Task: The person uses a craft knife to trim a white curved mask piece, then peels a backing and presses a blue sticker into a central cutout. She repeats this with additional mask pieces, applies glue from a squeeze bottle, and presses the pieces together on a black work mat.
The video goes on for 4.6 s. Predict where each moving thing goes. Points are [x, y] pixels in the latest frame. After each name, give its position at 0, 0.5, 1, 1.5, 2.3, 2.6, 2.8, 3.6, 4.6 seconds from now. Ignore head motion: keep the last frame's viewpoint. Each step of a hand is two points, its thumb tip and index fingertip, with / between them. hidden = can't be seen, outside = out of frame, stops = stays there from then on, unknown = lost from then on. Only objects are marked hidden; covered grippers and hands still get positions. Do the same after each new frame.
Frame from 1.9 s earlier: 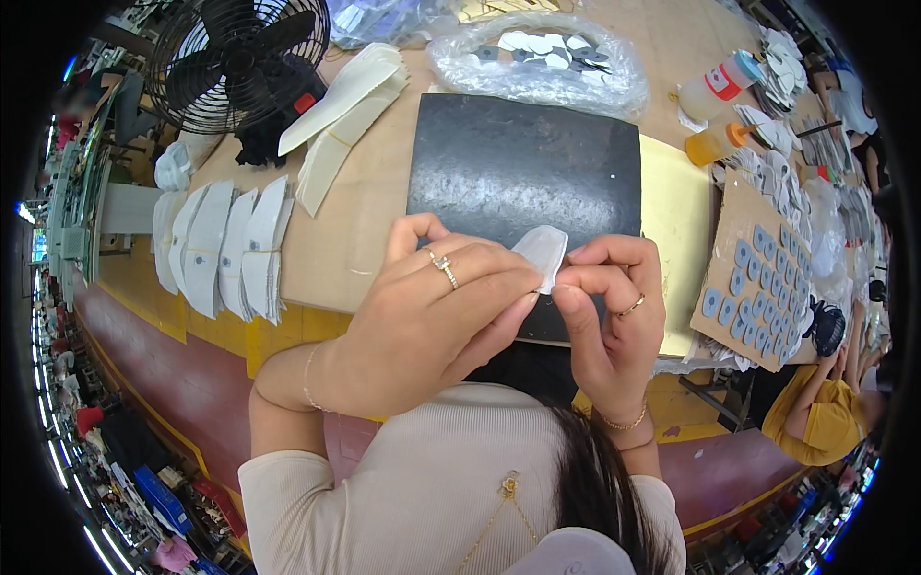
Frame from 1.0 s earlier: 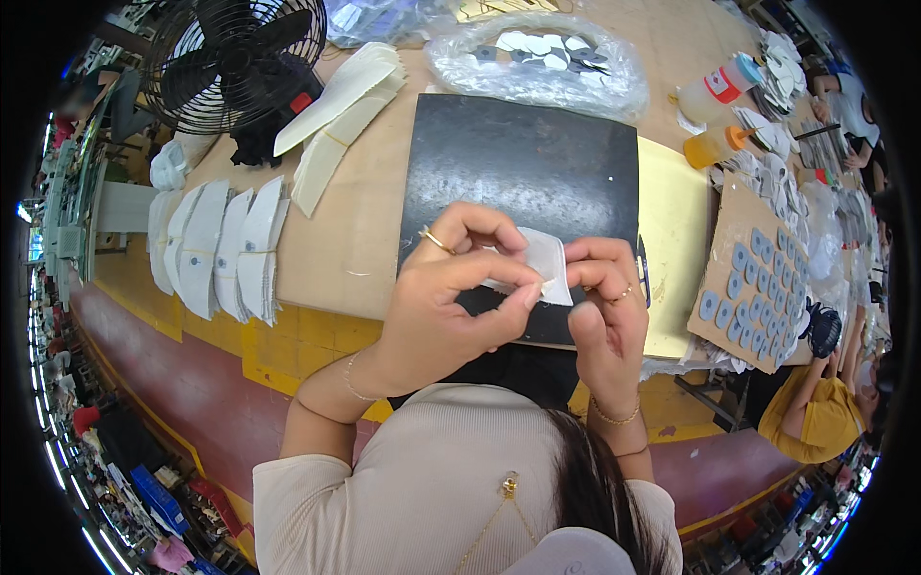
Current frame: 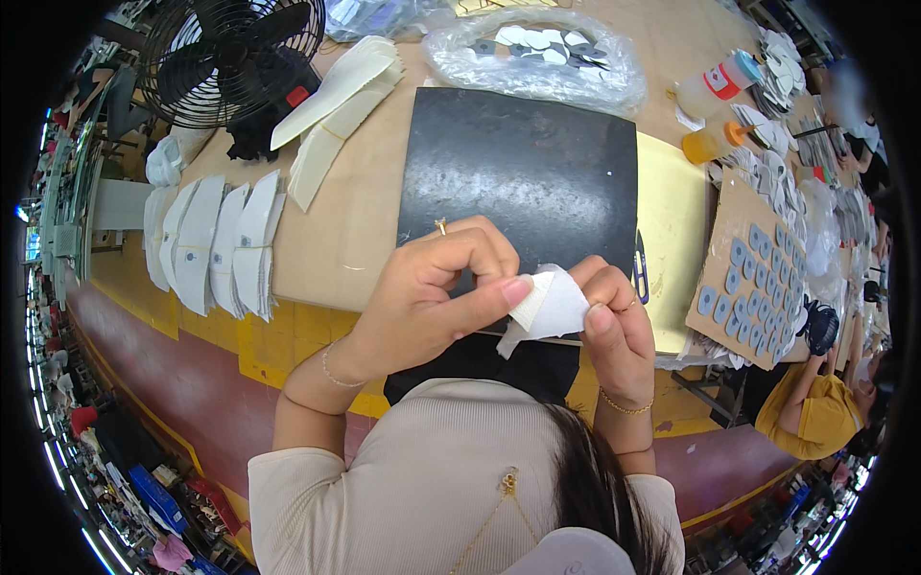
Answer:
cream curved strip with blue tree patch: [530, 299] [530, 282] [555, 282] [524, 265] [517, 336] [520, 329] [530, 325] [547, 309] [548, 283]
pale grey curved strip with cutout: [557, 303] [567, 290] [586, 277] [554, 268] [555, 334] [568, 327] [580, 325] [598, 307] [618, 291]
left hand: [522, 291]/[489, 303] [511, 271]/[488, 285] [542, 287]/[522, 268] [548, 295]/[517, 258] [522, 323]/[483, 336] [514, 314]/[473, 329] [515, 309]/[473, 323] [514, 293]/[464, 305] [474, 279]/[437, 286]
right hand: [593, 310]/[575, 323] [614, 295]/[589, 307] [568, 289]/[571, 281] [536, 281]/[543, 269] [557, 336]/[579, 339] [582, 325]/[609, 336] [597, 322]/[619, 333] [632, 308]/[654, 313] [691, 305]/[700, 301]

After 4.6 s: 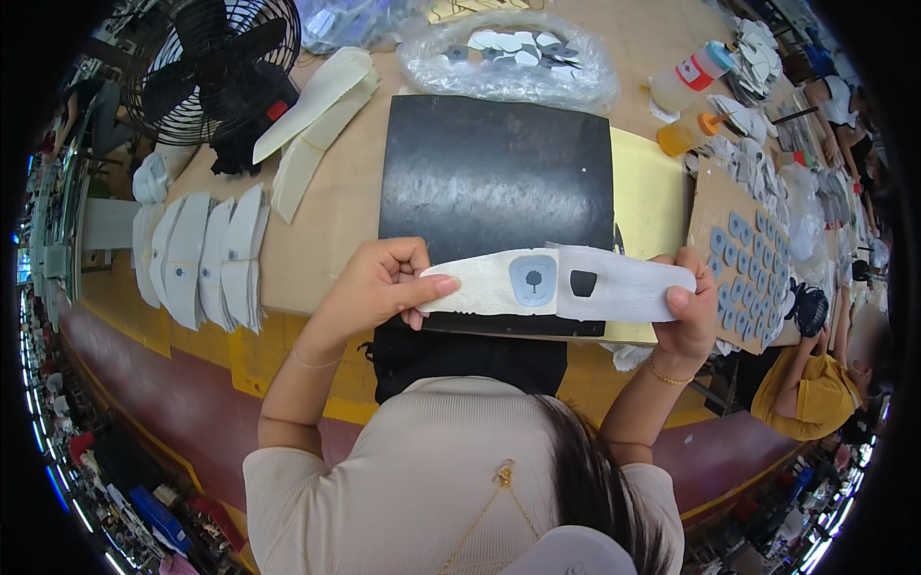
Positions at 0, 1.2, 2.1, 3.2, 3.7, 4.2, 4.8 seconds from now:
cream curved strip with blue tree patch: [527, 280] [531, 286] [546, 275] [537, 259] [543, 268] [524, 266] [521, 286]
pale grey curved strip with cutout: [597, 285] [568, 278] [586, 259] [571, 253] [573, 247] [571, 257] [571, 278]
left hand: [454, 280]/[418, 289] [410, 280]/[406, 287] [448, 305]/[433, 308] [437, 302]/[427, 301] [446, 317]/[428, 315] [413, 286]/[404, 292] [390, 298]/[385, 298]
right hand: [671, 293]/[681, 290] [651, 258]/[663, 243] [580, 315]/[590, 318] [579, 342]/[606, 360] [563, 305]/[567, 285] [587, 416]/[599, 420] [529, 430]/[550, 442]

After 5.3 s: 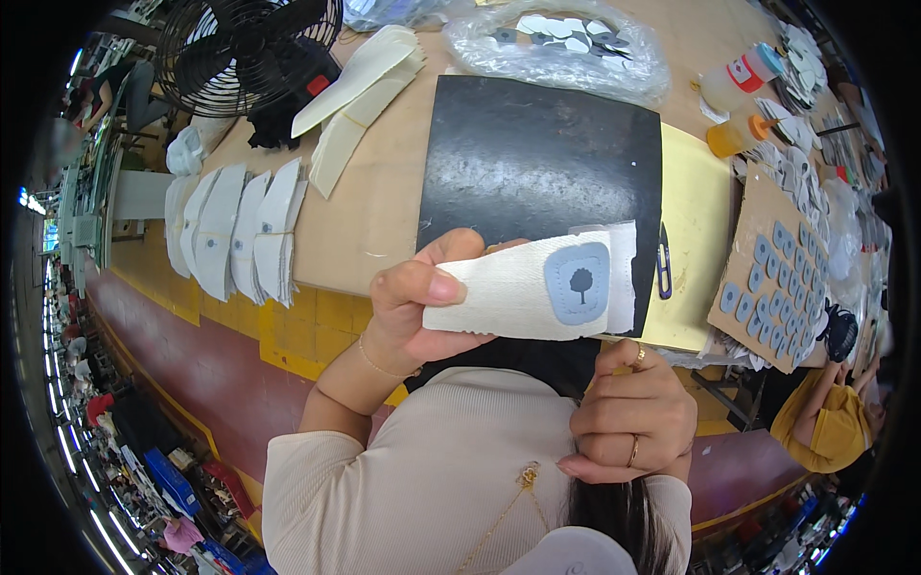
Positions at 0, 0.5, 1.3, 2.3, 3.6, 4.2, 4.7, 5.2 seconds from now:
cream curved strip with blue tree patch: [573, 283] [573, 282] [569, 282] [567, 288] [563, 301] stops
pale grey curved strip with cutout: [623, 276] [621, 277] [617, 276] [617, 282] [615, 293] stops
right hand: [552, 462]/[604, 446] [543, 450]/[580, 442] [543, 454]/[583, 438] unknown

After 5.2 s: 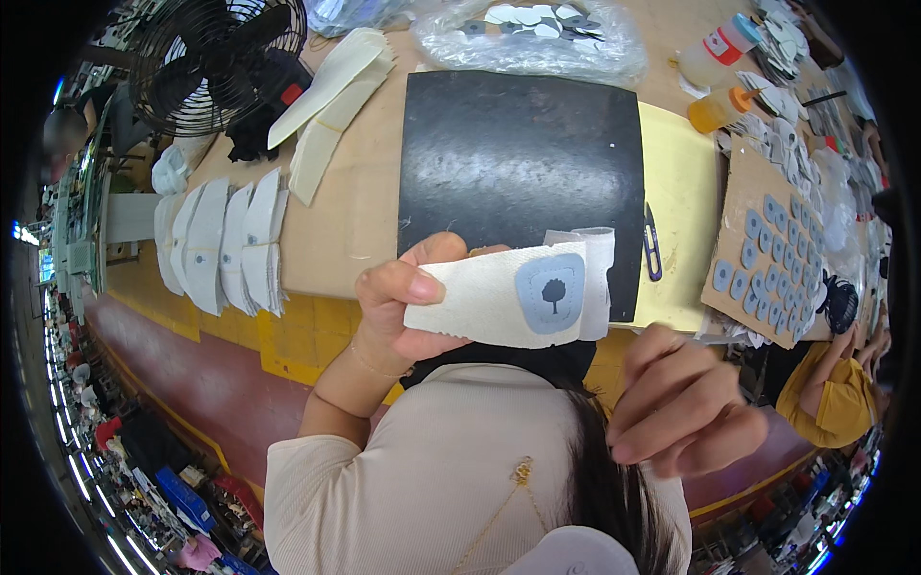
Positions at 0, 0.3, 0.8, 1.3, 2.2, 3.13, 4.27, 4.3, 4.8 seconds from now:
cream curved strip with blue tree patch: [547, 293] [562, 315] [556, 297] [566, 326] [569, 293] [525, 225] [520, 272] [524, 274] [564, 230]
pale grey curved strip with cutout: [596, 283] [603, 304] [596, 306] [610, 336] [680, 336] [777, 342] hidden hidden [607, 240]
left hand: [405, 284]/[405, 284] [416, 291]/[414, 296] [435, 278]/[427, 285] [469, 319]/[428, 310] [478, 283]/[453, 278] [468, 226]/[440, 230] [448, 213]/[463, 224] [454, 213]/[461, 228] [486, 220]/[465, 231]
right hand: [650, 472]/[665, 449] [736, 282]/[646, 236] [598, 326]/[601, 300] [628, 342]/[633, 332] [707, 340]/[713, 342] [792, 333]/[794, 338] [571, 277]/[560, 248] [575, 279]/[567, 254] [604, 196]/[600, 196]

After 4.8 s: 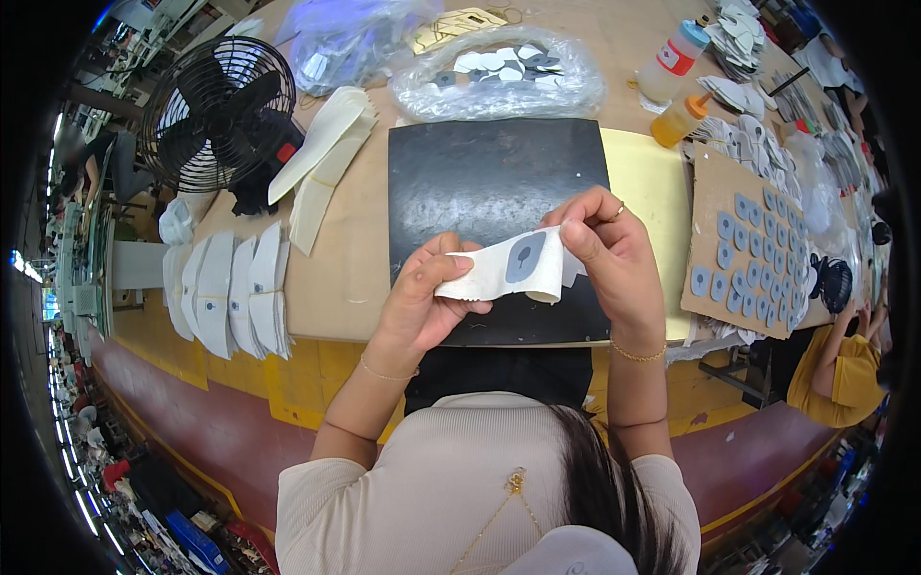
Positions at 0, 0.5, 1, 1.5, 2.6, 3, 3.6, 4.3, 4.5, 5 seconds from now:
cream curved strip with blue tree patch: [522, 259] [501, 263] [510, 202] [516, 192] stops
pale grey curved strip with cutout: [573, 263] [555, 230] [568, 253] [568, 253] [568, 253] [575, 246] [551, 267] [515, 207] [515, 190] [516, 196]
left hand: [462, 258]/[445, 270] [423, 238]/[406, 251] [452, 206]/[433, 224] [470, 196]/[436, 207] [490, 238]/[456, 184] [571, 273]/[550, 249] [502, 269]/[501, 253] [480, 227]/[477, 215] [496, 213]/[477, 199] [498, 216]/[477, 208]
right hand: [559, 224]/[559, 224] [562, 230]/[560, 224] [565, 194]/[572, 184] [567, 189]/[575, 181] [595, 215]/[600, 178] [588, 265]/[608, 236] [591, 280]/[602, 273] [561, 223]/[567, 214] [552, 203]/[563, 193] [555, 214]/[568, 204]

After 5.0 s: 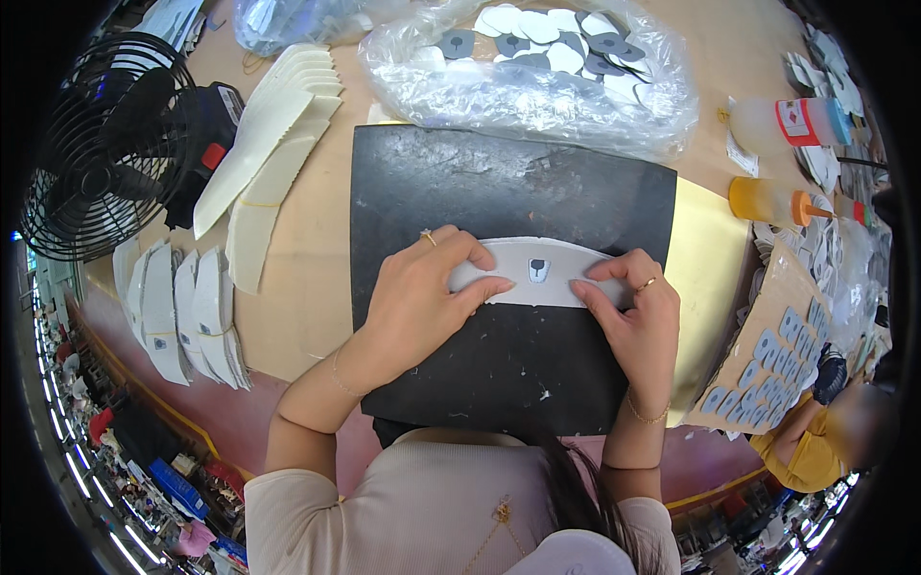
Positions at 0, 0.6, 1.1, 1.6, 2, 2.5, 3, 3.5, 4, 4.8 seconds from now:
left hand: [506, 283]/[479, 264] [503, 283]/[478, 268] [502, 285]/[475, 267] [504, 280]/[478, 264] [502, 278]/[477, 264] [502, 278]/[479, 262] [502, 272]/[479, 262] [499, 276]/[487, 267] [500, 270]/[505, 258] [497, 278]/[508, 253]
right hand: [581, 285]/[602, 278] [581, 287]/[600, 281] [582, 286]/[601, 281] [581, 286]/[599, 280] [581, 285]/[598, 279] [580, 285]/[597, 279] [581, 284]/[598, 280] [577, 285]/[588, 269] [572, 276]/[577, 263] [567, 264]/[573, 252]

